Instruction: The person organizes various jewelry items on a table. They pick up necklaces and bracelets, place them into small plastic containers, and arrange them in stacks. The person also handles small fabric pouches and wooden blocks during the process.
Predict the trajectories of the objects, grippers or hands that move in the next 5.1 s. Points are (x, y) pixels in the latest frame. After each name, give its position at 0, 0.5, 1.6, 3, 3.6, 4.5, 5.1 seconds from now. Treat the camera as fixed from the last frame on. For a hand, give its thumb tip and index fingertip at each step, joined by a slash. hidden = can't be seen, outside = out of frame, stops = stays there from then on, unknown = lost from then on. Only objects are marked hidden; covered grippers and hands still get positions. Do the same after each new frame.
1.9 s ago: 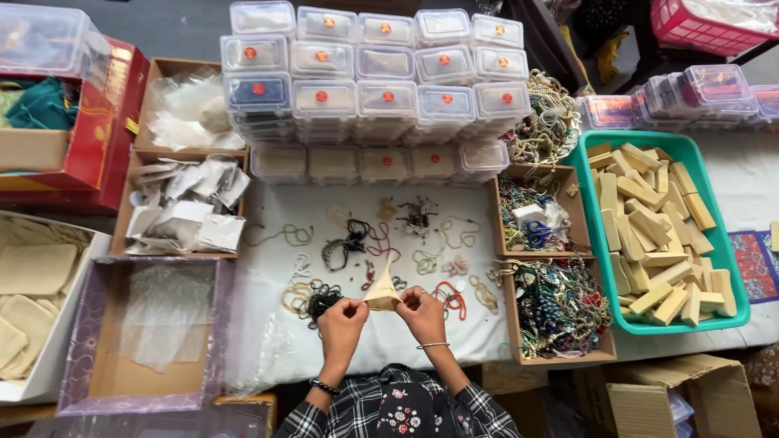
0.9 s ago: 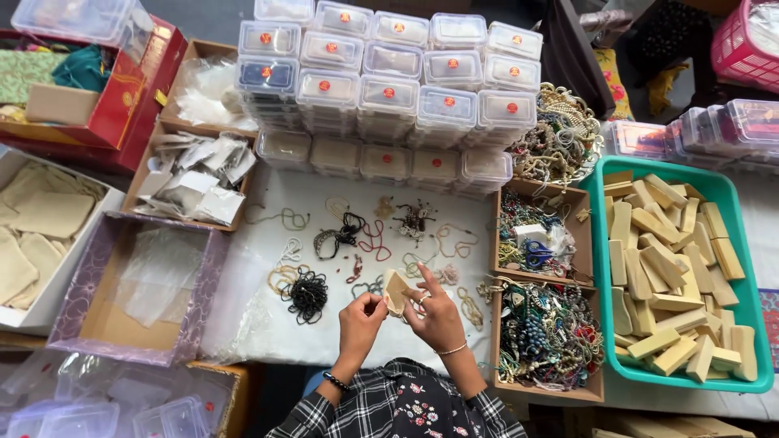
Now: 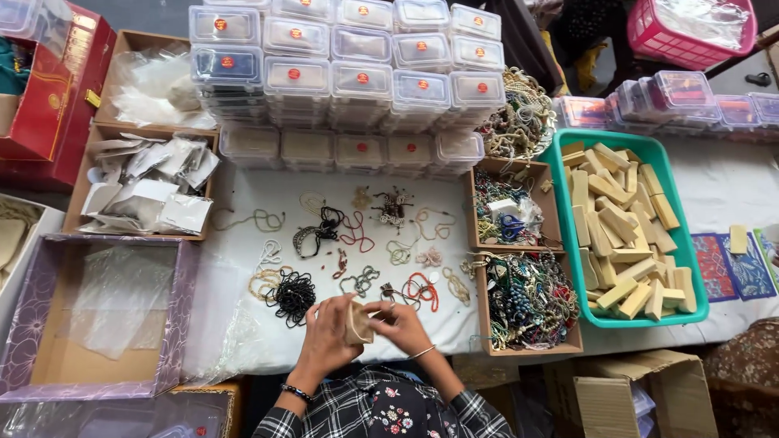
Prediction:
beige fabric pouch: (358, 322) (363, 312) (366, 296) (385, 293) (383, 297) (365, 267) (355, 276)
left hand: (362, 347)/(353, 295) (374, 330)/(352, 287) (389, 317)/(363, 277) (372, 289)/(376, 275) (376, 299)/(369, 274) (228, 420)/(163, 435) (190, 363)/(165, 350)
right hand: (371, 321)/(364, 310) (419, 268)/(416, 260) (366, 318)/(359, 314) (405, 290)/(399, 275) (399, 296)/(395, 277) (378, 273)/(376, 266) (367, 286)/(363, 277)

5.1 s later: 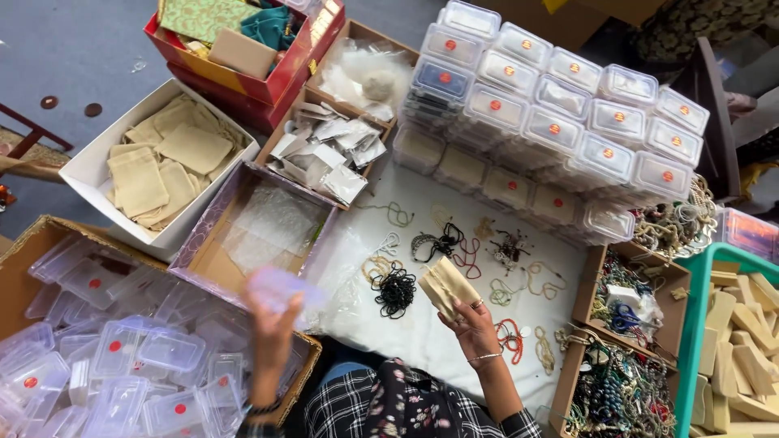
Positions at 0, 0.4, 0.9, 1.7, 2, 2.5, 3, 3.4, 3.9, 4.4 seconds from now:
beige fabric pouch: (449, 287) (462, 290) (479, 286) (479, 278) (478, 282) (490, 297) (516, 314) (529, 321) (535, 327) (550, 330)
clear plastic container: (285, 292) (463, 302) (538, 283) (588, 271) (594, 281) (614, 303) (690, 325) (711, 331) (718, 328) (756, 322)
left hand: (297, 298)/(278, 277) (418, 291)/(422, 275) (444, 293)/(457, 272) (455, 273)/(474, 269) (468, 269)/(477, 260) (490, 302)/(476, 258) (506, 316)/(506, 293) (518, 326)/(513, 294) (528, 335)/(526, 306) (535, 334)/(533, 301)
right hand: (459, 301)/(455, 291) (467, 308)/(472, 290) (483, 311)/(475, 287) (467, 309)/(470, 283) (466, 331)/(475, 286) (493, 320)/(509, 287) (537, 327)/(536, 295) (549, 328)/(551, 297) (553, 333)/(549, 308) (568, 342)/(568, 310)

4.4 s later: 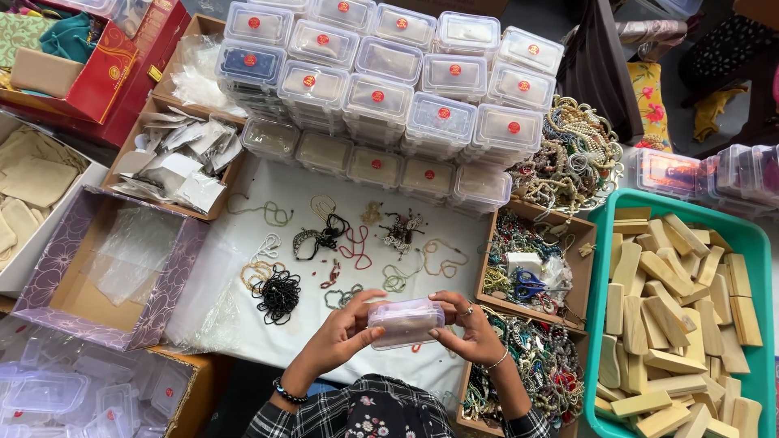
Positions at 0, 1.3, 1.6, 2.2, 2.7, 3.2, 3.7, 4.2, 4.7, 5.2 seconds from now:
beige fabric pouch: (405, 325) (398, 336) (373, 358) hidden hidden hidden hidden hidden hidden hidden
clear plastic container: (405, 324) (391, 329) (354, 364) (310, 309) (398, 190) (395, 173) stops
clear plastic container with red sticker: hidden hidden hidden hidden hidden (24, 348) (269, 294) (292, 252) (291, 207) (291, 207)
left hand: (380, 332)/(384, 296) (382, 323)/(386, 305) (360, 330)/(367, 325) (260, 345)/(254, 319) unknown
right hand: (432, 333)/(430, 299) (422, 346)/(425, 316) (394, 369)/(400, 349) (371, 314)/(379, 300) (428, 198)/(424, 195) (362, 271)/(365, 265) (325, 305)/(331, 291) (337, 266)/(351, 250) (340, 298)/(344, 289) (387, 300)/(388, 294)

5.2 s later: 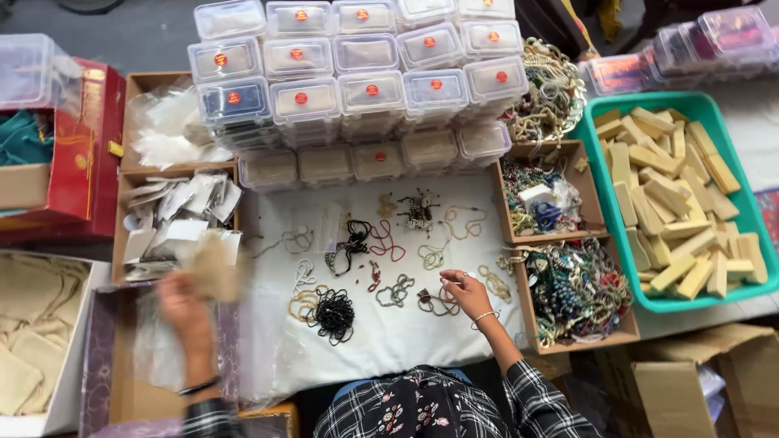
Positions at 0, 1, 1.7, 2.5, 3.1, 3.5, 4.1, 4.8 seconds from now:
beige fabric pouch: (214, 268) (377, 268) (377, 278) stops
gold beaded bracelet: (387, 204) (395, 228) (418, 271) (415, 277) (409, 284) (410, 288) (401, 324) (412, 302)
left hand: (183, 277)/(190, 278) (392, 262)/(392, 262) (418, 262)/(420, 248) (402, 274)/(395, 264) (405, 274)/(404, 272) (405, 268)/(408, 272) (453, 287)/(453, 277) (480, 291)/(468, 283)
right hand: (443, 280)/(440, 274) (393, 231)/(391, 226) (424, 254)/(407, 254) (428, 258)/(404, 253) (412, 277)/(408, 262) (423, 281)/(417, 273) (392, 298)/(386, 291) (419, 285)/(406, 280)

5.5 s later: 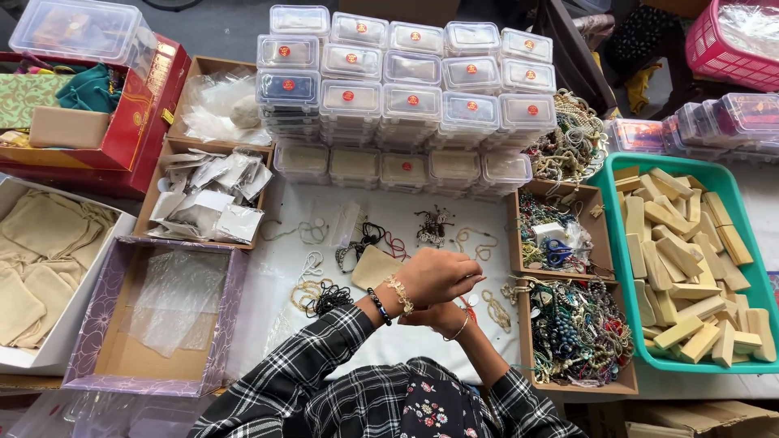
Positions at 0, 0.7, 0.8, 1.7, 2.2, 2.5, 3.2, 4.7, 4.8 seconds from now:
beige fabric pouch: (376, 270) (376, 270) (376, 270) (376, 270) (376, 270) (376, 270) (380, 274) (402, 281) (401, 287)
gold beaded bracelet: (400, 296) (407, 313) (407, 318) (413, 312) (416, 305) (427, 296) (441, 307) hidden hidden
left hand: (480, 281)/(472, 278) (477, 311)/(467, 304) (477, 319)/(468, 312) (425, 331)/(437, 347) (405, 289)/(417, 291) (427, 302)/(429, 313) (406, 297)/(396, 288) (377, 272)/(408, 285) (375, 267)/(408, 277)
right hand: (402, 323)/(396, 299) (409, 312)/(404, 292) (405, 311)/(393, 300) (425, 299)/(417, 293) (422, 297)/(414, 283) (437, 288)/(420, 282) (447, 290)/(434, 283) (421, 308)/(412, 298) (418, 315)/(411, 305)

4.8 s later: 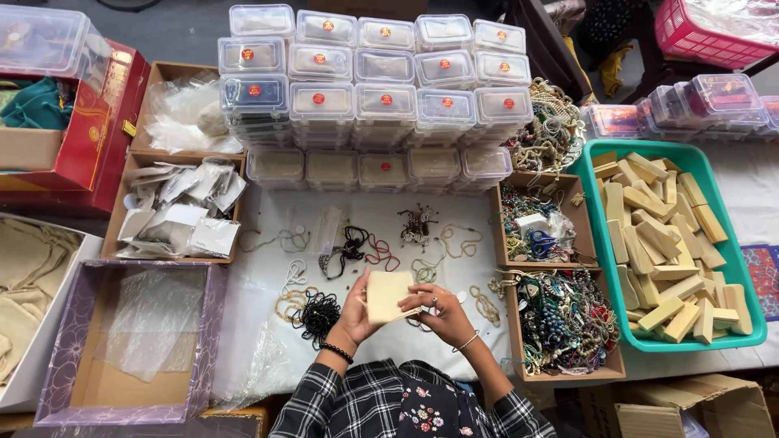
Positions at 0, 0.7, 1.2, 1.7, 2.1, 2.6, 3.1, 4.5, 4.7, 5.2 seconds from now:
clear plastic container with red sticker: (327, 230) (327, 230) (327, 230) (327, 230) (338, 235) (383, 279) (378, 277) (395, 296) (396, 292) (370, 199)
beige fabric pouch: (392, 296) (391, 294) (393, 297) (405, 288) (410, 280) (383, 289) (376, 290) hidden hidden hidden
left hand: (366, 271)/(400, 278) (382, 303)/(395, 282) (380, 291)/(399, 280) (356, 263)/(371, 268) (330, 254)/(339, 255) (362, 292)/(371, 280) (369, 291)/(370, 275) (378, 296)/(381, 282) (380, 298)/(380, 283) (362, 231)/(360, 212)
right hand: (412, 317)/(404, 308) (406, 307)/(408, 289) (414, 301)/(411, 289) (425, 289)/(423, 282) (430, 288)/(429, 279) (409, 300)/(407, 293) (412, 315)/(392, 307) (416, 314)/(405, 297) (417, 313)/(405, 299) (415, 289)/(403, 278)

